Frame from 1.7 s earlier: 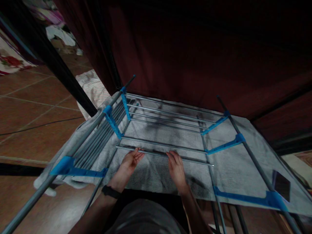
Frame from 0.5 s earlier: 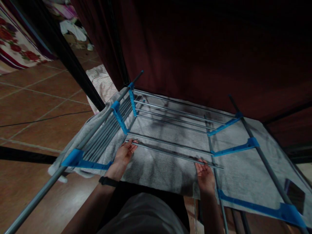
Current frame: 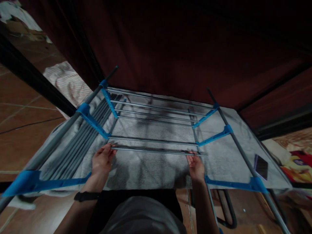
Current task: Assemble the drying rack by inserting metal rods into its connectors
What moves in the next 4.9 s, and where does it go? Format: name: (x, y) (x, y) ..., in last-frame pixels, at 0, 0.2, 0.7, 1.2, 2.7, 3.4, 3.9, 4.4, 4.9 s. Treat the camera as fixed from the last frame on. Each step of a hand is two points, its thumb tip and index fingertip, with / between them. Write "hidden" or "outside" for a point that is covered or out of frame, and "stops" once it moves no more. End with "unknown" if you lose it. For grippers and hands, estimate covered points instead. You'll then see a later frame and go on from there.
left hand: (111, 147)/(110, 146) (114, 146)/(113, 145) (123, 152)/(121, 148) (121, 151)/(122, 150) (138, 155)/(139, 154) (143, 156)/(145, 154) (149, 157)/(150, 156) (145, 156)/(150, 154) (145, 156)/(151, 152)
right hand: (194, 156)/(195, 154) (193, 155)/(194, 156) (195, 153)/(195, 155) (193, 154)/(194, 158) (196, 153)/(197, 153) (196, 155)/(197, 157) (194, 156)/(196, 156) (193, 155)/(195, 157) (187, 155)/(188, 154)

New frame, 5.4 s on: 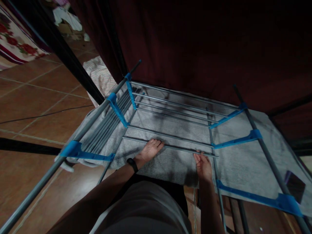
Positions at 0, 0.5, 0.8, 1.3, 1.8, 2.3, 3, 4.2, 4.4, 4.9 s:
gray metal rod: (168, 146) (170, 146) (169, 146) (169, 146) (169, 147) (167, 147) (164, 145) (161, 144) (161, 144) (164, 145)
left hand: (157, 147)/(164, 144) (156, 146)/(161, 144) (156, 145)/(160, 144) (156, 145)/(159, 144) (158, 146)/(160, 145) (156, 148)/(159, 145) (157, 146)/(157, 145) (155, 145)/(155, 144) (156, 145)/(156, 143) (160, 146)/(160, 144)
right hand: (200, 153)/(202, 156) (202, 154)/(204, 158) (201, 154)/(204, 157) (201, 155)/(203, 154) (196, 155)/(197, 154) (184, 151)/(185, 150) (201, 150)/(202, 150) (216, 152)/(213, 152) (216, 153)/(213, 152) (195, 149)/(195, 149)

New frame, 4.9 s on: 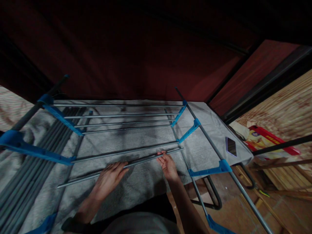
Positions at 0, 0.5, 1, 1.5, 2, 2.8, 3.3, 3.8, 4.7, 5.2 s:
gray metal rod: (131, 164) (139, 162) (138, 164) (136, 165) (135, 164) (130, 163) (131, 163) (136, 161) (141, 161) (146, 159)
left hand: (126, 169)/(127, 165) (121, 168)/(124, 165) (119, 173)/(127, 165) (128, 171)/(134, 164) (129, 169)/(134, 165) (125, 166)/(126, 164) (125, 166)/(125, 166) (129, 165)/(129, 163) (129, 166)/(138, 160) (122, 166)/(130, 160)
right hand: (163, 154)/(163, 153) (160, 156)/(163, 160) (155, 161)/(158, 162) (152, 162)/(153, 160) (151, 160)/(153, 160) (173, 149)/(172, 149) (178, 147)/(175, 146) (183, 147)/(182, 148) (158, 159)/(160, 157) (162, 155)/(163, 155)

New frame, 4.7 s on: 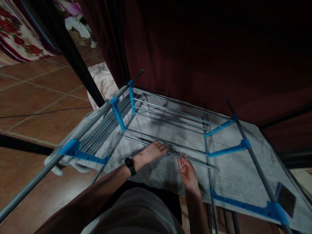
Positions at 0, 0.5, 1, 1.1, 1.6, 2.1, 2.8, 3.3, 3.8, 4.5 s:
gray metal rod: (168, 152) (173, 153) (177, 153) (177, 153) (174, 150) (170, 149) (164, 145) (165, 146) (164, 147) (163, 144)
left hand: (158, 151)/(166, 151) (153, 148)/(160, 147) (140, 142)/(143, 141) (139, 140)/(142, 137) (140, 138)/(138, 133) (140, 137)/(137, 139) (129, 136)/(131, 134) (130, 139)/(132, 135) (133, 136)/(133, 135) (155, 137)/(152, 134)
right hand: (184, 159)/(185, 158) (188, 158)/(189, 158) (191, 159)/(193, 159) (192, 159)/(194, 159) (191, 159)/(192, 158) (191, 157)/(191, 156) (211, 160)/(213, 161) (214, 160)/(213, 165) (211, 162)/(211, 167) (199, 162)/(201, 161)

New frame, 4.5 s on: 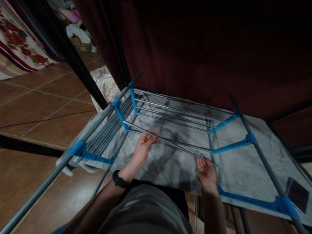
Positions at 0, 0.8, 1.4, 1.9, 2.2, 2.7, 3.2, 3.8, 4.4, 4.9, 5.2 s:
gray metal rod: (166, 142) (160, 109) (175, 133) (155, 144) (161, 147) (173, 152) (173, 152) (167, 149) (164, 148) (165, 145) (163, 147)
left hand: (157, 136)/(154, 133) (174, 127)/(169, 113) (170, 137)/(174, 133) (158, 146)/(163, 146) (159, 149)/(164, 149) (153, 150)/(161, 148) (153, 149)/(160, 147) (150, 147)/(152, 146) (149, 147)/(148, 146) (150, 146)/(149, 146) (152, 147)/(152, 145)
right hand: (204, 159)/(205, 158) (173, 152)/(172, 153) (186, 150)/(186, 149) (189, 152)/(189, 150) (190, 153)/(190, 152) (198, 158)/(199, 157) (203, 159)/(204, 158) (206, 159)/(206, 158) (209, 156)/(209, 158) (209, 151)/(209, 153) (200, 150)/(200, 151)

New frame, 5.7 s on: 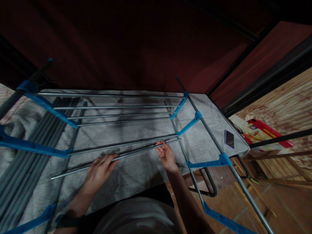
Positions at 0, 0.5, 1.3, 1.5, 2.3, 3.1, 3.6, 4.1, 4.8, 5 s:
gray metal rod: (126, 155) (127, 154) (132, 156) (139, 156) (147, 157) (145, 156) (144, 154) (140, 154) (134, 155) (131, 155)
left hand: (117, 161)/(118, 158) (117, 161)/(119, 157) (123, 161)/(124, 158) (130, 161)/(132, 159) (110, 166)/(117, 162) (123, 164)/(132, 158) (123, 164)/(131, 158) (121, 163)/(127, 157) (115, 163)/(120, 158) (113, 163)/(115, 159)
right hand: (162, 142)/(163, 144) (164, 141)/(164, 143) (175, 142)/(176, 143) (171, 143)/(174, 145) (170, 147)/(173, 147) (165, 148)/(165, 146) (164, 150)/(164, 146) (160, 151)/(161, 148) (162, 148)/(163, 148) (162, 147)/(163, 146)

